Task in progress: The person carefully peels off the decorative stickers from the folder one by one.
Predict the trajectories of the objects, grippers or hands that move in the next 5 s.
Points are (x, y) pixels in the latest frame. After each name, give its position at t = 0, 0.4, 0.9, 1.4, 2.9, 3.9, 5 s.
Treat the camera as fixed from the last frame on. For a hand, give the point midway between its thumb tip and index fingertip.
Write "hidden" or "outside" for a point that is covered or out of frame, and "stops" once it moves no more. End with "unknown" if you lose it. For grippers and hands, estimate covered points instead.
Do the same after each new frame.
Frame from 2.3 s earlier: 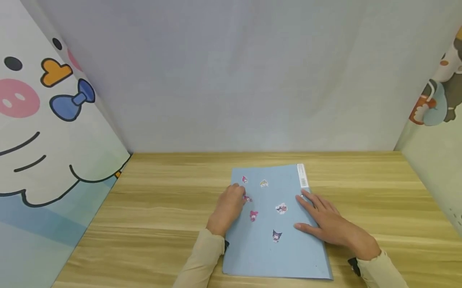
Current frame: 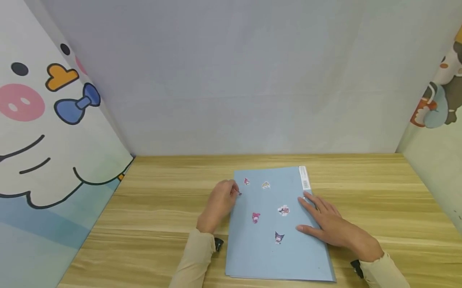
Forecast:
small pink and purple cartoon sticker: (239, 194) (230, 192) (218, 195) stops
pink hooded bunny sticker: (256, 217) (256, 217) (256, 217) (256, 217) (256, 217) (257, 217) (244, 208)
left hand: (234, 189) (225, 188) (215, 190) (214, 192) (249, 209) (252, 209) (241, 202)

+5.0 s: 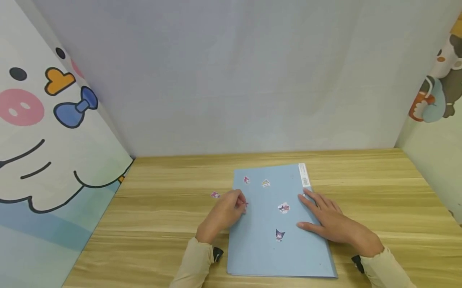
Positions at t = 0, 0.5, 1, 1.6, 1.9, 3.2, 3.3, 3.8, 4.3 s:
pink hooded bunny sticker: (245, 206) (236, 205) (223, 205) (212, 208) (212, 207) hidden hidden hidden hidden
left hand: (241, 201) (233, 198) (222, 198) (211, 200) (210, 201) (225, 191) (226, 190) (234, 185) (238, 181)

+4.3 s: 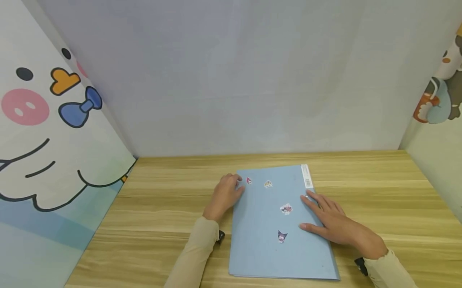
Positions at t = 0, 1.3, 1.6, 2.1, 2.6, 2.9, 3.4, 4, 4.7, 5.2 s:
small pink and white cartoon sticker: (249, 181) (249, 181) (248, 179) (246, 182) (245, 185) (242, 186) (235, 190) (225, 190) (210, 192) (205, 195)
left hand: (240, 182) (245, 178) (246, 177) (243, 177) (242, 179) (238, 181) (231, 184) (221, 184) (208, 187) (203, 192)

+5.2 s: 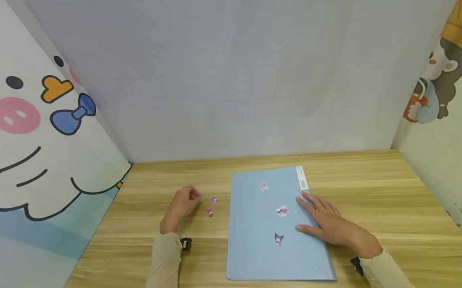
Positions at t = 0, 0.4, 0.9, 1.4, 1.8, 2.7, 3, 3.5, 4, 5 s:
left hand: (199, 195) (200, 197) (200, 199) (199, 199) (207, 196) (232, 201) (240, 204) (252, 211) (267, 223) (273, 234)

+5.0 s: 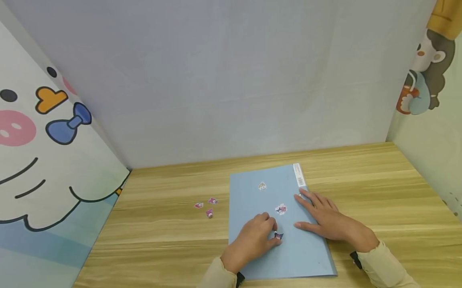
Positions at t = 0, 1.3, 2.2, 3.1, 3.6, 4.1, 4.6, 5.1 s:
dark purple Kuromi sticker: (279, 237) (279, 237) (279, 239) (275, 235) (261, 230) (248, 226) (234, 224) (222, 222)
left hand: (272, 232) (274, 233) (272, 230) (267, 224) (255, 221) (244, 218) (231, 215) (220, 214)

